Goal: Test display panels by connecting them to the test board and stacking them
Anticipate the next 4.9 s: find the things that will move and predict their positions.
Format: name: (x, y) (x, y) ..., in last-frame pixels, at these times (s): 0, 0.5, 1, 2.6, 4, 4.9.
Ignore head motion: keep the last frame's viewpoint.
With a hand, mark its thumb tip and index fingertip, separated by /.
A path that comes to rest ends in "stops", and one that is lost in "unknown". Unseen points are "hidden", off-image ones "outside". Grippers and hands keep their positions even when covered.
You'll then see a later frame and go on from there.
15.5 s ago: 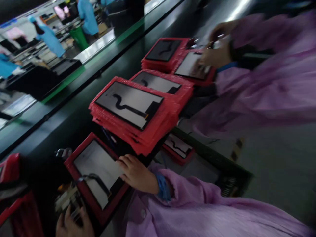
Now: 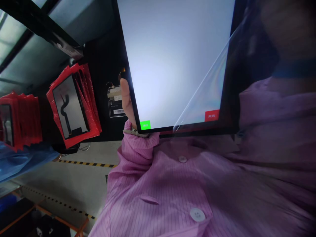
display panel with black flex cable: hidden (171, 58) (187, 72) (195, 70) (175, 74) (171, 79)
orange test ribbon cable: (123, 71) (123, 71) (123, 71) (123, 71) (125, 80) (113, 48)

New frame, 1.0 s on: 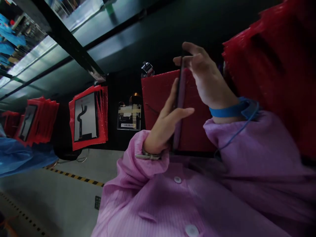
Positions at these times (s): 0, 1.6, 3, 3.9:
display panel with black flex cable: (180, 102) (188, 102) (175, 103) (173, 106)
orange test ribbon cable: (135, 96) (135, 96) (138, 101) (136, 83)
left hand: (190, 106)/(188, 80) (154, 137)/(153, 123) (143, 105)/(144, 107) (158, 113)/(136, 87)

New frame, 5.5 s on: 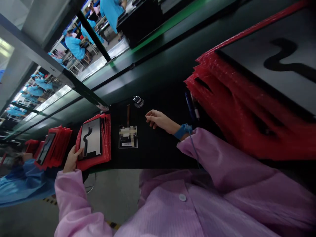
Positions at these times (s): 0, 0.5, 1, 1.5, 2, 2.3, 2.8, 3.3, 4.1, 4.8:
display panel with black flex cable: (279, 63) (279, 63) (279, 63) (279, 63) (283, 117) (158, 131) (161, 125) stops
red bubble wrap sleeve: (274, 72) (274, 72) (274, 72) (274, 72) (275, 128) (156, 137) (161, 130) stops
orange test ribbon cable: (128, 115) (128, 115) (128, 115) (128, 115) (128, 115) (128, 115) (128, 115) (126, 116) (130, 114) (139, 122)
right hand: (147, 117)/(147, 117) (98, 153)/(105, 138) (122, 154)/(116, 141) (309, 125)/(311, 116) (196, 174)/(182, 164) (187, 163)/(186, 150) (171, 152)/(176, 133) (158, 133)/(158, 116) (158, 117)/(159, 105) (151, 120)/(154, 127)

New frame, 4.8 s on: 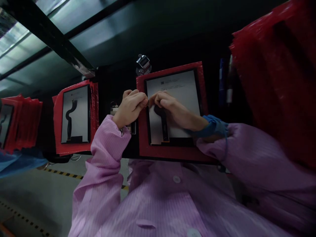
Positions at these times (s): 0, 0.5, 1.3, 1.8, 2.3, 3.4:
orange test ribbon cable: (141, 101) (142, 104) (144, 103) (142, 106) (142, 106) (124, 94)
left hand: (147, 98)/(144, 107) (149, 102)/(144, 111) (150, 102)/(145, 111) (153, 104)/(145, 111) (156, 106)/(147, 110) (128, 125)/(129, 116)
right hand: (159, 99)/(159, 109) (152, 106)/(154, 112) (152, 106)/(153, 112) (149, 109)/(155, 112) (147, 113)/(153, 113) (189, 129)/(189, 114)

